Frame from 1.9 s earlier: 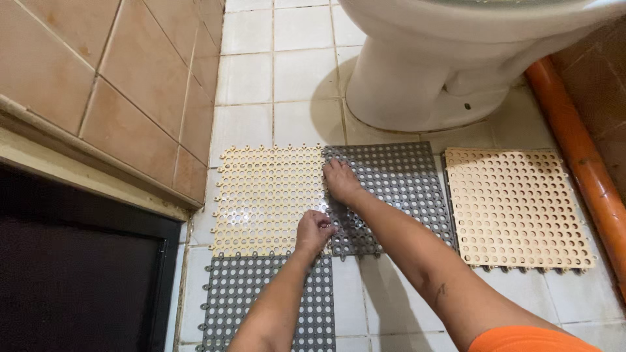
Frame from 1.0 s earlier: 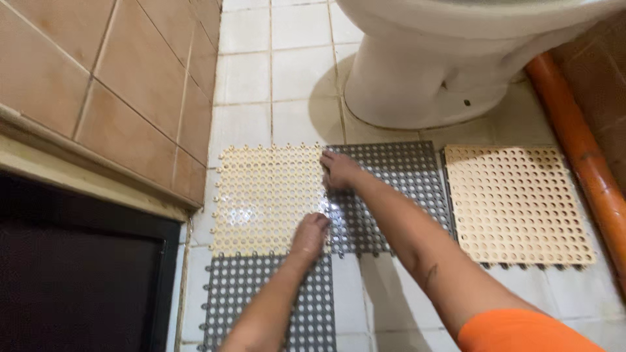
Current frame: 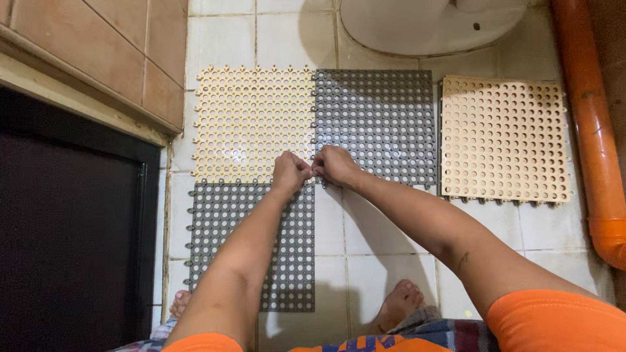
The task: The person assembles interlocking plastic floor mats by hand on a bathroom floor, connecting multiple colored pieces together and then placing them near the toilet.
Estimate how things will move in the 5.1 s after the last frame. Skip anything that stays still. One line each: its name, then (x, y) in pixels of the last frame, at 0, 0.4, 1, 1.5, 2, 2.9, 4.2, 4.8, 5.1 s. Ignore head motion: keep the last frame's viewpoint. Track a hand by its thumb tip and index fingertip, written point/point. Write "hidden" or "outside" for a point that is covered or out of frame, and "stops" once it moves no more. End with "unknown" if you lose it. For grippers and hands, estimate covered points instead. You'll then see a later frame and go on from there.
left hand: (311, 173)/(305, 171) (310, 173)/(307, 173) (310, 162)/(305, 164) (315, 161)/(307, 162) (321, 175)/(308, 170) (317, 168)/(313, 169) (314, 158)/(312, 161) (324, 162)/(314, 163) (325, 163)/(312, 158)
right hand: (316, 171)/(317, 169) (319, 170)/(321, 168) (324, 165)/(326, 165) (326, 166)/(327, 165) (325, 177)/(331, 175) (326, 174)/(334, 173) (331, 162)/(338, 162) (339, 157)/(345, 161) (339, 157)/(342, 158)

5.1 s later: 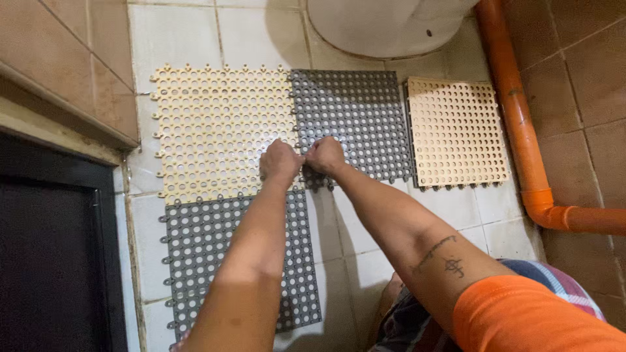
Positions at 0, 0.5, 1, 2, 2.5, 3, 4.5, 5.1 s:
left hand: (303, 159)/(286, 156) (294, 163)/(288, 162) (295, 158)/(285, 156) (289, 144)/(277, 139) (297, 152)/(273, 113) (297, 150)/(274, 114) (297, 143)/(273, 108) (298, 136)/(272, 106)
right hand: (311, 152)/(313, 154) (307, 165)/(313, 161) (308, 163)/(313, 162) (307, 155)/(314, 153) (306, 152)/(313, 151) (308, 151)/(314, 150) (305, 144)/(313, 143) (306, 137)/(314, 139)

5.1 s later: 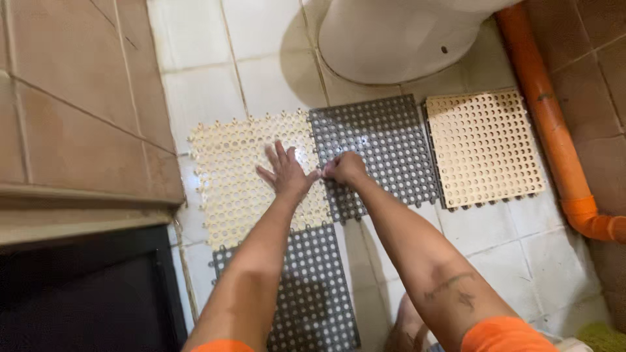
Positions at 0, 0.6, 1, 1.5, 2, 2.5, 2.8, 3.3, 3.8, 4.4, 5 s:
left hand: (318, 176)/(291, 148) (317, 172)/(295, 144) (317, 171)/(294, 144) (314, 170)/(294, 143) (314, 152)/(281, 139) (314, 155)/(284, 137) (316, 157)/(282, 133) (313, 154)/(281, 128) (311, 152)/(280, 127) (311, 135)/(280, 112) (312, 142)/(281, 113)
right hand: (327, 171)/(334, 172) (323, 167)/(328, 165) (323, 168)/(330, 165) (324, 167)/(330, 165) (323, 151)/(327, 148) (321, 154)/(327, 151) (323, 157)/(329, 153) (321, 152)/(326, 151) (321, 149)/(325, 147) (320, 153)/(329, 153) (319, 140)/(324, 138)

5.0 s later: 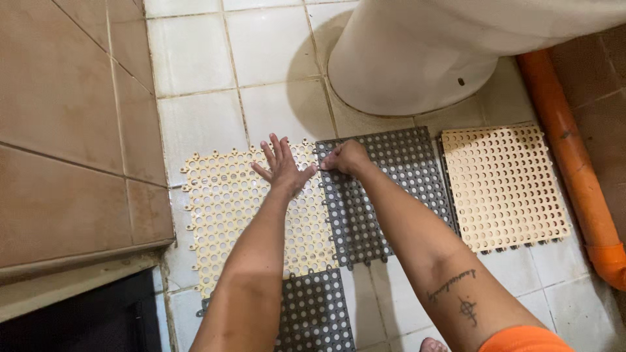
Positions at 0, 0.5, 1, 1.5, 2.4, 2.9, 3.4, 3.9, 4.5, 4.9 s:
gray perforated mat tile: (384, 195) (382, 190) (380, 187) (384, 185) (378, 194) (376, 195) (375, 192) (378, 199) (377, 200) (382, 211)
gray perforated mat tile: (284, 321) (284, 321) (284, 321) (284, 321) (284, 321) (284, 321) (284, 321) (284, 321) (284, 321) outside
left hand: (316, 170)/(282, 138) (317, 167)/(281, 137) (312, 163)/(279, 135) (311, 163)/(278, 133) (307, 150)/(273, 122) (306, 154)/(271, 124) (303, 156)/(270, 128) (301, 155)/(268, 123) (346, 315)/(321, 273) (346, 335)/(321, 295)
right hand: (322, 167)/(328, 164) (322, 164)/(328, 161) (321, 162)/(325, 159) (320, 160)/(326, 156) (313, 149)/(323, 144) (312, 151)/(320, 148) (311, 155)/(319, 151) (309, 154)/(316, 148) (364, 175)/(355, 154) (400, 180)/(422, 154)

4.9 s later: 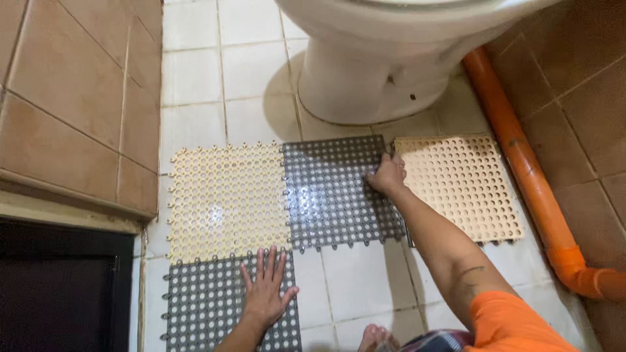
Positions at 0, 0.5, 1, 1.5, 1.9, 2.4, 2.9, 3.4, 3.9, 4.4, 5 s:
gray perforated mat tile: (340, 192) (336, 165) (330, 143) stops
cream perforated mat tile: (229, 200) (224, 178) (237, 162) (222, 167) stops
gray perforated mat tile: (231, 308) (232, 292) (242, 272) (225, 279) stops
cream perforated mat tile: (457, 188) (457, 188) (457, 188) (457, 188) (462, 190) (525, 146) (407, 167) (348, 245) (351, 254) (345, 250) (352, 253)
left hand: (297, 287)/(282, 255) (289, 262)/(274, 233) (295, 239)/(279, 211) (285, 241)/(270, 213) (276, 233)/(270, 216) (296, 219)/(294, 210) (258, 205)/(291, 210) (294, 248)/(288, 234) (299, 247)/(289, 232) (288, 248)/(279, 232) (295, 248)/(287, 237)
right hand: (366, 173)/(386, 151) (377, 119)/(381, 117) (398, 164)/(417, 140) (403, 212)/(433, 174) (419, 204)/(435, 177) (564, 161)/(569, 154) (460, 206)/(453, 188) (399, 241)/(399, 236) (402, 253)/(408, 259) (395, 248)/(400, 239) (405, 250)/(403, 241)

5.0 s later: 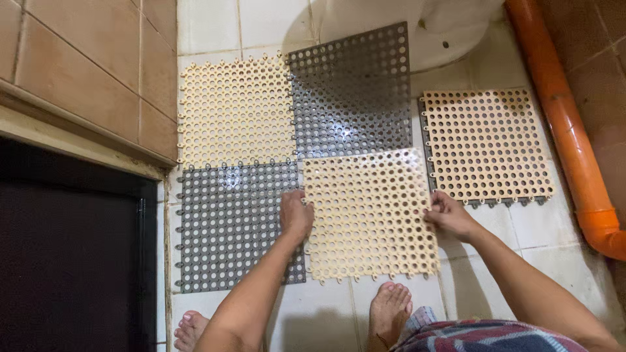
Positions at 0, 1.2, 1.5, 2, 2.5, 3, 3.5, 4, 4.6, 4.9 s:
cream perforated mat tile: (368, 214) (387, 185) (384, 220) (395, 224) (388, 221) (372, 217) (368, 218) (366, 215) (366, 217) (366, 211)
left hand: (310, 205)/(302, 193) (334, 172)/(341, 141) (345, 186)/(343, 151) (306, 189)/(308, 198) (321, 205)/(317, 194) (310, 198)/(301, 184) (303, 195)/(299, 185) (300, 196)/(295, 183) (298, 190)/(291, 171) (301, 180)/(301, 167)
right hand: (424, 212)/(423, 203) (494, 163)/(467, 153) (430, 192)/(431, 200) (448, 204)/(437, 203) (441, 200)/(432, 203) (421, 209)/(418, 197) (421, 211)/(420, 197) (419, 209)/(424, 192) (384, 179)/(377, 166) (314, 166)/(313, 156)

